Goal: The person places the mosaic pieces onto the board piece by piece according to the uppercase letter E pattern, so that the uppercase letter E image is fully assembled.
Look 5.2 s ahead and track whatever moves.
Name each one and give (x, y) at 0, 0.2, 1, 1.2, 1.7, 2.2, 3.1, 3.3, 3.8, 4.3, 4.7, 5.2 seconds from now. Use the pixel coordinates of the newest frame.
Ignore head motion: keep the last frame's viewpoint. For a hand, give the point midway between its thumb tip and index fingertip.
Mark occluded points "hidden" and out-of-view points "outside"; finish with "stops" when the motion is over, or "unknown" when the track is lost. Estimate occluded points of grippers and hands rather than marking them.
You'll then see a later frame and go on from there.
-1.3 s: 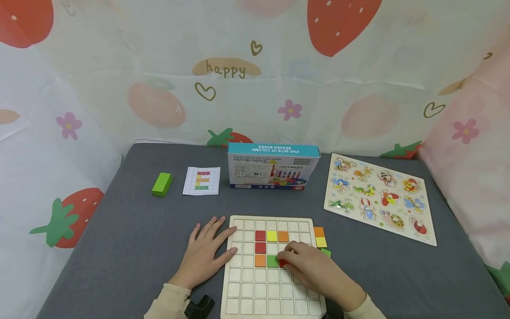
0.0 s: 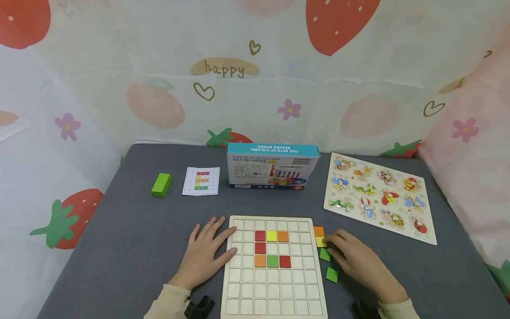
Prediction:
yellow square mosaic tile: (320, 242) (321, 242) (324, 242) (328, 243) (329, 244) (328, 242) (275, 269) (265, 274) (261, 276) stops
right hand: (317, 241) (315, 240) (316, 240) (319, 241) (321, 243) (320, 241) (272, 266) (263, 270) (258, 272) (256, 271) (258, 269) (279, 264)

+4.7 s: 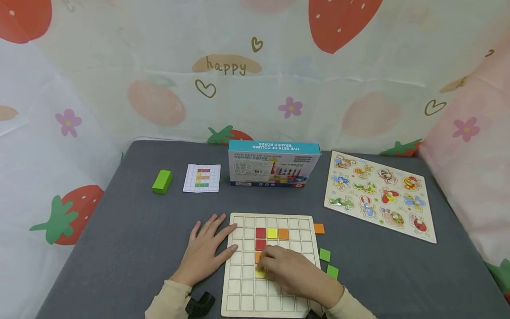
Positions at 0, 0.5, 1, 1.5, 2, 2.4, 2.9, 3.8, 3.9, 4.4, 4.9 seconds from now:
green square mosaic tile: (332, 272) (332, 271) (332, 271) (331, 267) (332, 266) (324, 263) (292, 273) (261, 286) stops
right hand: (258, 266) (279, 261) (317, 266) (320, 264) (323, 262) (315, 259) (286, 268) (258, 282) (258, 282) (257, 283) (262, 277)

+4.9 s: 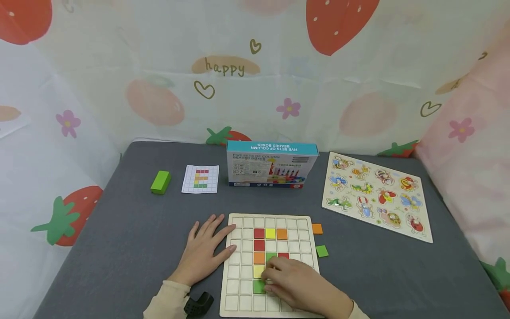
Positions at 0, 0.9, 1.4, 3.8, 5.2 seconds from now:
orange square mosaic tile: (317, 229) (317, 229) (319, 230) (272, 287) (273, 287)
right hand: (260, 277) (310, 226) (310, 227) (266, 284) (314, 246)

